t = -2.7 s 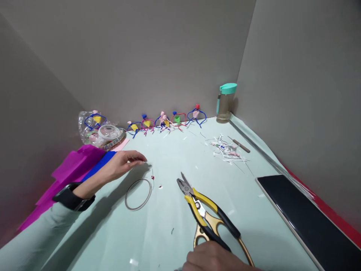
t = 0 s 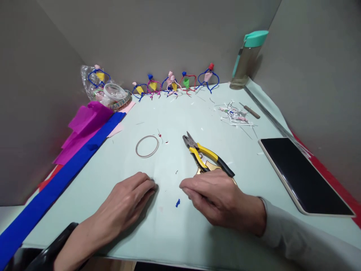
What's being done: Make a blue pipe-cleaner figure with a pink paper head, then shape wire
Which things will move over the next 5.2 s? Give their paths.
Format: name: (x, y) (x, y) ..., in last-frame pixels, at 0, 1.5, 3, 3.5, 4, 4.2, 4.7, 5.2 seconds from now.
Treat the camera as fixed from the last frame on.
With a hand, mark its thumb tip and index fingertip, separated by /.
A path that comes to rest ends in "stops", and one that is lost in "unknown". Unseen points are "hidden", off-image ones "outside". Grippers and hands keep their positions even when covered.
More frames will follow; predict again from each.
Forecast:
small blue paper scrap: (178, 202) (178, 202) (178, 202) (161, 190) (145, 178) hidden hidden hidden
left hand: (150, 190)/(156, 191) (173, 168)/(178, 174) (159, 188)/(166, 196) (162, 198)/(180, 204) (139, 179)/(142, 181) (141, 186)/(154, 178) (149, 196)/(166, 201) (145, 210)/(164, 215)
right hand: (187, 188)/(183, 196) (202, 155)/(195, 162) (198, 165)/(191, 172) (197, 167)/(191, 175) (197, 168)/(191, 176) (197, 169)/(191, 178) (194, 172)/(189, 180) (194, 173)/(189, 179)

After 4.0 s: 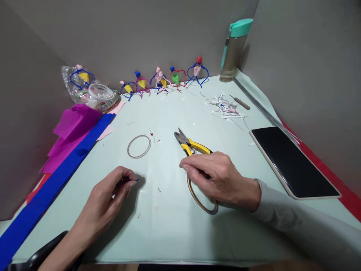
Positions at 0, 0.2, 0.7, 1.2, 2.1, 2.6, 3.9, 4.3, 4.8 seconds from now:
small blue paper scrap: (137, 180) hidden hidden hidden hidden (114, 165) hidden hidden (115, 165)
left hand: (131, 182)/(134, 183) (134, 188)/(147, 179) (143, 198)/(161, 201) (139, 212)/(159, 215) (139, 200)/(149, 188) (124, 160)/(117, 161) (117, 140)/(123, 144) (115, 140)/(118, 143) (120, 141)/(126, 148)
right hand: (188, 165)/(182, 174) (188, 166)/(182, 175) (185, 169)/(181, 178) (185, 170)/(181, 177) (182, 175)/(179, 181) (174, 188)/(174, 199) (122, 156)/(120, 159) (143, 187)/(143, 195) (125, 165)/(129, 167)

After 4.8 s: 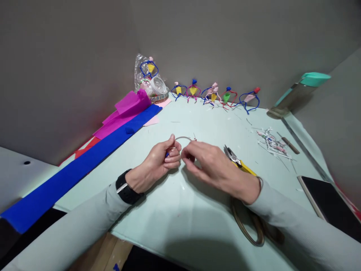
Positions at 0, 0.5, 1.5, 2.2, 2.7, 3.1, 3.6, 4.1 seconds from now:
small blue paper scrap: (168, 154) hidden hidden hidden (180, 168) (181, 169) hidden hidden
left hand: (177, 135)/(180, 143) (173, 131)/(173, 142) (176, 132)/(174, 143) (173, 131)/(171, 141) (193, 143)/(186, 163) (197, 150)/(187, 167) (195, 157)/(191, 170) (196, 156)/(188, 170)
right hand: (184, 159)/(182, 162) (181, 170)/(182, 169) (196, 164)/(195, 168) (189, 170)/(184, 174) (191, 169)/(184, 169) (197, 149)/(190, 149) (190, 141)/(193, 140) (192, 136)/(194, 135)

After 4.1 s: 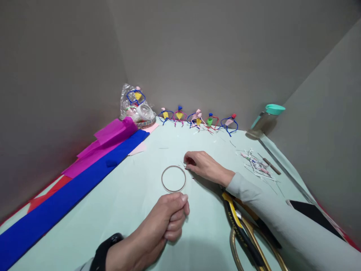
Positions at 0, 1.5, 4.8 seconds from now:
left hand: (189, 193)/(181, 213) (188, 194)/(182, 211) (242, 162)/(241, 157)
right hand: (183, 164)/(184, 162) (160, 154)/(161, 148) unknown

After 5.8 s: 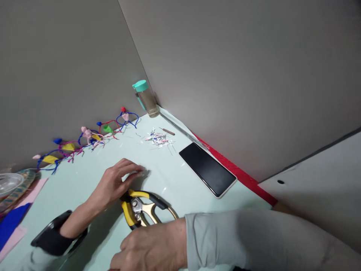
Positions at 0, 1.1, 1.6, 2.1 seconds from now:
left hand: (141, 172)/(145, 173) (158, 175)/(156, 168) (161, 189)/(158, 186) (165, 194)/(165, 187)

